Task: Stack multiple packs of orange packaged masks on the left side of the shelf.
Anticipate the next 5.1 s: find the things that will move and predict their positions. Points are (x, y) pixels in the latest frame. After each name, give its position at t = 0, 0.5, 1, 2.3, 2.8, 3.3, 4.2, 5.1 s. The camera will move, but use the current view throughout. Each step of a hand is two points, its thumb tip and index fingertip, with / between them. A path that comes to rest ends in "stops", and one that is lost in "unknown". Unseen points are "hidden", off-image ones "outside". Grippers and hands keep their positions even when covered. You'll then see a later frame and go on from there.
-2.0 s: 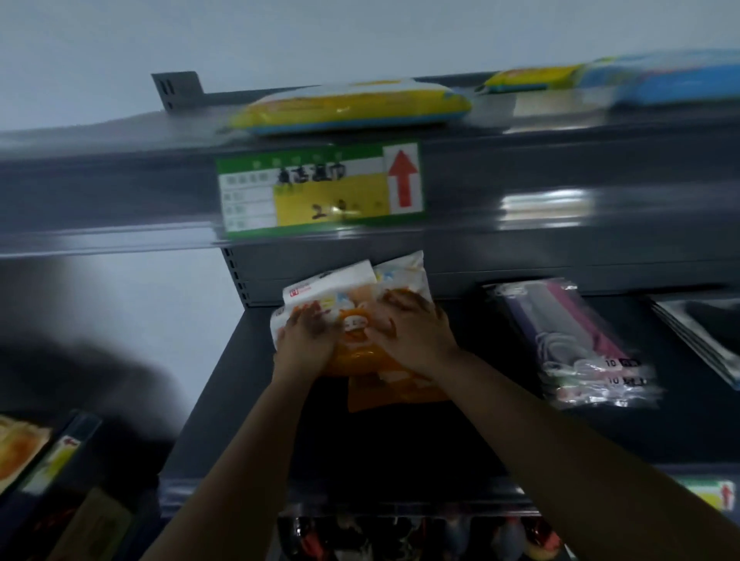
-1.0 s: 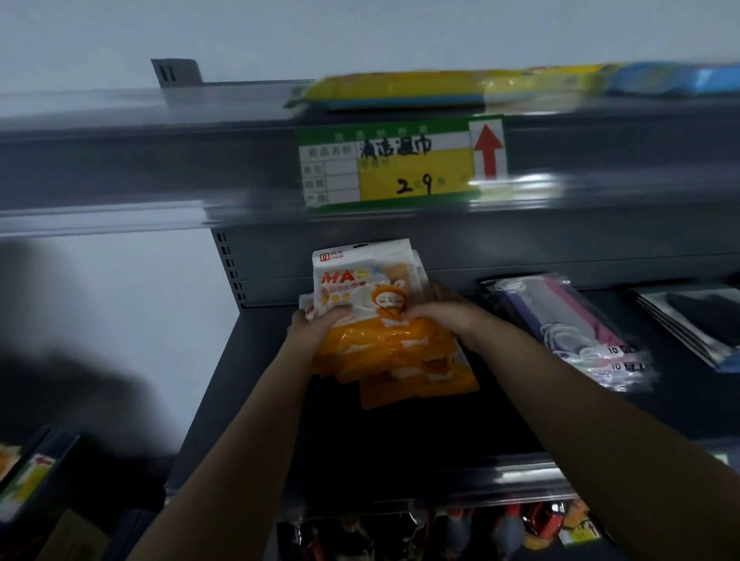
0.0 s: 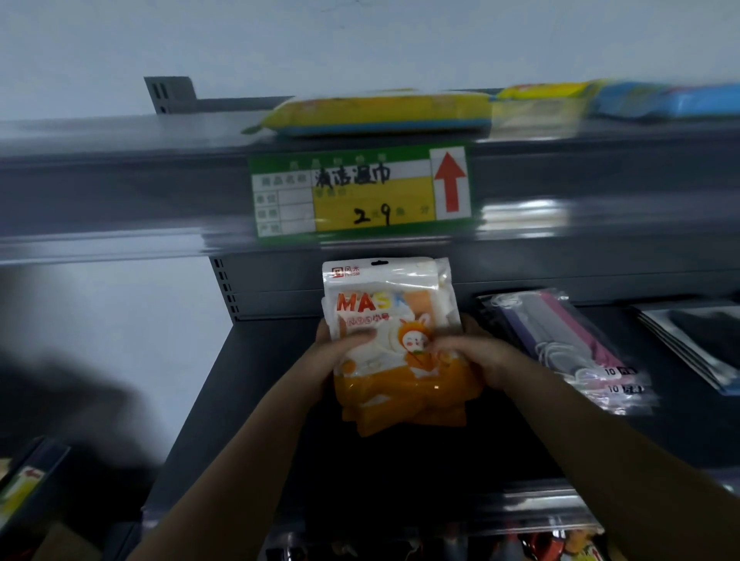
stack of orange and white mask packs: (397, 344) (407, 355) (419, 361) (403, 351) (402, 347) (401, 359) (398, 367) (406, 352)
left hand: (373, 338)/(356, 320) (382, 338)/(358, 318) (394, 347)/(367, 312) (386, 377)/(357, 305) (379, 355)/(347, 302) (369, 328)/(310, 278) (384, 386)/(309, 292) (382, 386)/(340, 323)
right hand: (417, 356)/(425, 329) (427, 389)/(459, 303) (449, 407)/(467, 313) (429, 389)/(428, 317) (424, 375)/(436, 307) (417, 347)/(468, 275) (420, 388)/(438, 309) (423, 391)/(466, 302)

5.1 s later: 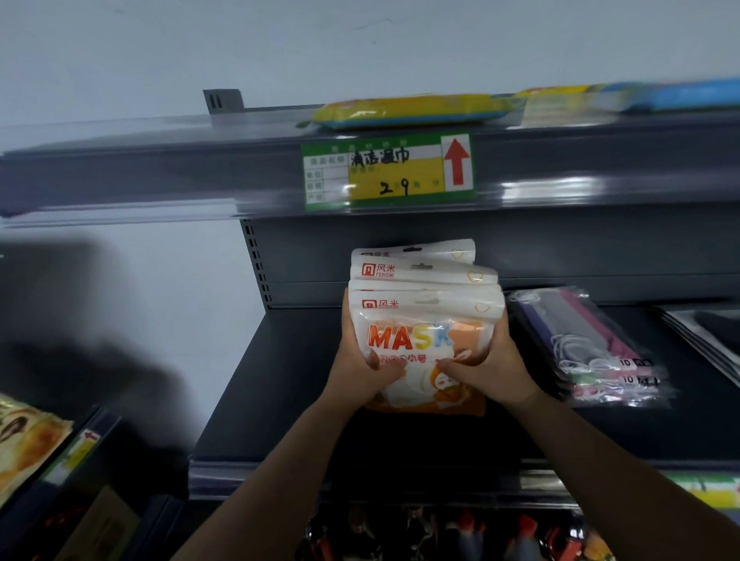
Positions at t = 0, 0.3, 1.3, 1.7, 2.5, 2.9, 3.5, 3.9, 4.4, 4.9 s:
stack of orange and white mask packs: (424, 335) (433, 336) (412, 334) (409, 335) (382, 324) (387, 308) (387, 305) stops
left hand: (401, 365)/(364, 307) (416, 364)/(386, 318) (407, 382)/(364, 325) (399, 377)/(365, 318) (365, 303)/(369, 312) (362, 281)/(377, 303) (350, 280)/(361, 292) (342, 274)/(366, 283) (350, 274)/(364, 277) (358, 274)/(362, 273)
right hand: (440, 371)/(483, 292) (441, 388)/(496, 303) (426, 386)/(458, 308) (412, 379)/(452, 301) (385, 275)/(430, 262) (379, 376)/(348, 333) (367, 357)/(357, 297) (389, 382)/(349, 356) (396, 358)/(374, 326) (435, 288)/(437, 291)

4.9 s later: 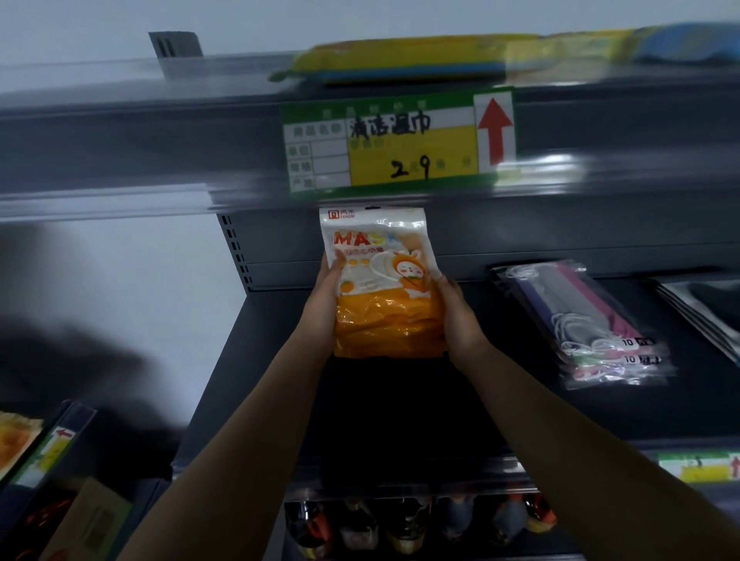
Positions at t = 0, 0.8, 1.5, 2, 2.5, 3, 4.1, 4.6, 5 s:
stack of orange and white mask packs: (385, 286) (387, 285) (388, 287) (391, 302) (383, 300) stops
left hand: (347, 256)/(351, 252) (335, 264)/(355, 264) (350, 277)/(340, 258) (349, 292)/(336, 270) (343, 279)/(345, 271) (345, 254)/(362, 270) (353, 340)/(327, 320) (384, 378)/(379, 343) (366, 380)/(368, 355)
right hand: (432, 269)/(432, 270) (377, 331)/(364, 278) (428, 286)/(444, 258) (434, 305)/(427, 292) (385, 377)/(367, 300) (392, 386)/(361, 312) (370, 333)/(373, 272) (372, 330)/(372, 272) (370, 345)/(369, 283)

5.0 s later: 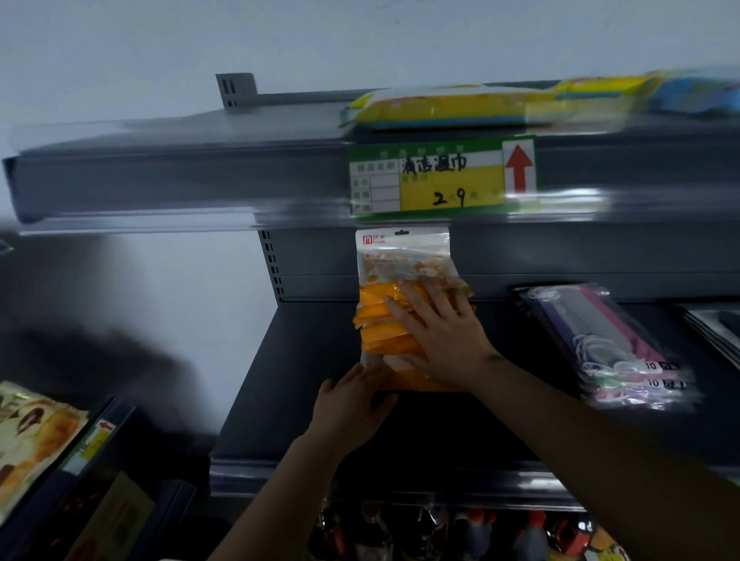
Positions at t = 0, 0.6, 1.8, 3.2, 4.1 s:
stack of orange and white mask packs: (408, 310) (406, 315) (414, 316) (415, 318) (423, 317)
left hand: (390, 390)/(392, 366) (383, 297)/(374, 279) (378, 286)/(377, 279) (382, 283)/(381, 279) (394, 272)/(399, 269)
right hand: (395, 356)/(396, 298) (413, 332)/(421, 275) (406, 369)/(399, 311) (466, 284)/(441, 296) (467, 284)/(461, 277)

